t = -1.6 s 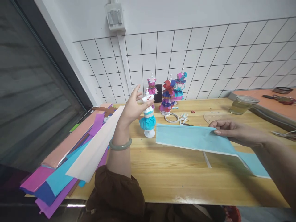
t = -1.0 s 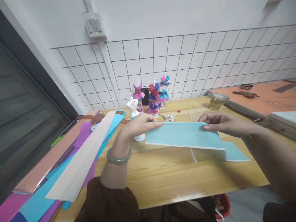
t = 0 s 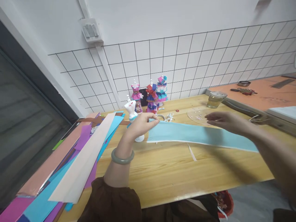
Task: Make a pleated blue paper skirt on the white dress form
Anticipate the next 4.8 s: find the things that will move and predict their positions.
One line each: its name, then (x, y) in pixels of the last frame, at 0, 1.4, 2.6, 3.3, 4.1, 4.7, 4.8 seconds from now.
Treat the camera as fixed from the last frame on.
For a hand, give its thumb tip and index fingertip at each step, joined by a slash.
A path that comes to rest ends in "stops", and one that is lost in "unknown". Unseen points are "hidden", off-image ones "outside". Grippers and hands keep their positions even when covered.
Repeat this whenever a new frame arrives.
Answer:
white dress form: (133, 115) (136, 118) (150, 110) (151, 110) stops
light blue paper strip with white edge: (199, 135) (186, 144) (177, 136) stops
left hand: (159, 122)/(159, 124) (140, 120)/(138, 112) (153, 113)/(152, 105) (153, 113)/(153, 105) (154, 114)/(154, 105) (152, 112)/(155, 107) (152, 110)/(155, 107)
right hand: (205, 122)/(203, 120) (154, 120)/(157, 122) (155, 112)/(157, 113) (156, 110)/(159, 112) (158, 110)/(160, 112) (156, 112)/(159, 114) (156, 113)/(158, 114)

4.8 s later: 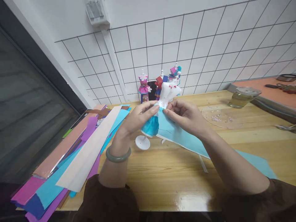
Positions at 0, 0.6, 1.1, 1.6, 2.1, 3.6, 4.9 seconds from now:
light blue paper strip with white edge: (190, 141) (181, 134) (179, 134) (180, 131) (178, 131) (179, 131) (173, 127)
left hand: (160, 109)/(164, 104) (159, 113)/(161, 104) (159, 113)/(162, 103) (158, 111)/(160, 101) (160, 109)/(161, 102) (164, 111)/(164, 101) (159, 109)/(157, 107)
right hand: (165, 111)/(168, 113) (162, 116)/(165, 112) (163, 116)/(167, 111) (163, 113)/(167, 115) (164, 113)/(164, 116) (168, 111)/(168, 111) (165, 113)/(164, 106)

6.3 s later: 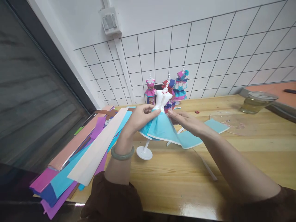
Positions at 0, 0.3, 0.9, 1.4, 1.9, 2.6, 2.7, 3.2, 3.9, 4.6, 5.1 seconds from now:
white dress form: (158, 110) (160, 111) (162, 111) (162, 110) (164, 109) (164, 109) (164, 109) (165, 109) stops
light blue paper strip with white edge: (167, 131) (170, 131) (173, 131) (173, 130) (174, 131) (174, 131) (174, 132) (176, 132) (178, 133) stops
left hand: (163, 111)/(161, 111) (164, 113)/(162, 112) (167, 116)/(165, 110) (165, 114)/(164, 106) (167, 114)/(165, 104) (168, 114)/(167, 103) (168, 114)/(167, 103) (169, 115)/(168, 103) (170, 118)/(168, 104) (170, 114)/(170, 108) (169, 116)/(169, 109)
right hand: (170, 113)/(168, 123) (168, 115)/(170, 123) (167, 115)/(174, 122) (170, 114)/(169, 116) (171, 115)/(167, 115) (173, 116)/(167, 117) (172, 116)/(167, 117) (173, 115)/(172, 116) stops

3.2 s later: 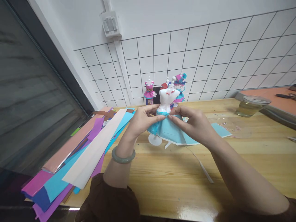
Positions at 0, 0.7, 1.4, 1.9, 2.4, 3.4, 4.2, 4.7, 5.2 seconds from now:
right hand: (171, 117)/(170, 118) (170, 117)/(172, 117) (171, 118)/(172, 115) (169, 119)/(170, 116) (169, 120)/(169, 118) (169, 120)/(167, 125) (170, 118)/(171, 117) stops

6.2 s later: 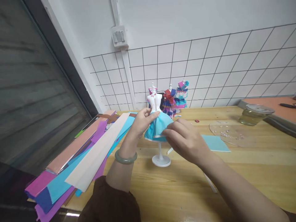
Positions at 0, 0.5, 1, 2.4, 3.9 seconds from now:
white dress form: (155, 112) (154, 111) (163, 116) (165, 116) (169, 117)
light blue paper strip with white edge: (162, 124) (160, 124) (171, 137) (174, 137) (177, 139)
left hand: (161, 112)/(158, 113) (160, 112)/(157, 112) (168, 119)/(167, 115) (168, 121)/(165, 111) (173, 125)/(173, 114)
right hand: (169, 133)/(164, 136) (165, 137)/(162, 132) (172, 122)/(172, 130) (172, 124)/(172, 127) (173, 125)/(180, 120)

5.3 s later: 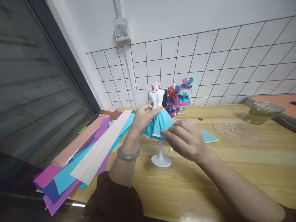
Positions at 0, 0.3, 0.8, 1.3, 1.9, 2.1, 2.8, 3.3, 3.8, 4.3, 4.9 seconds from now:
white dress form: (157, 109) (155, 108) (156, 109) (157, 110) (166, 116) (167, 116) (168, 117) (165, 114) (165, 119) (165, 120) (165, 117)
light blue paper strip with white edge: (162, 123) (161, 122) (162, 123) (164, 128) (171, 139) (171, 139) (173, 139) (176, 141) (174, 147) (173, 149) (172, 142)
left hand: (164, 107)/(159, 113) (161, 106)/(157, 110) (162, 107)/(157, 110) (162, 110)/(159, 109) (170, 121)/(169, 114) (171, 122)/(171, 113) (174, 125)/(172, 111) (166, 123)/(166, 106) (164, 128)/(166, 111) (165, 130)/(168, 112) (168, 124)/(167, 111)
right hand: (168, 136)/(161, 136) (168, 136)/(161, 135) (170, 134)/(161, 133) (178, 126)/(174, 118) (170, 126)/(174, 129) (168, 129)/(173, 128) (169, 126)/(176, 126) (176, 122)/(184, 135) (173, 133)/(176, 135) (172, 131)/(174, 136) (170, 127)/(170, 129)

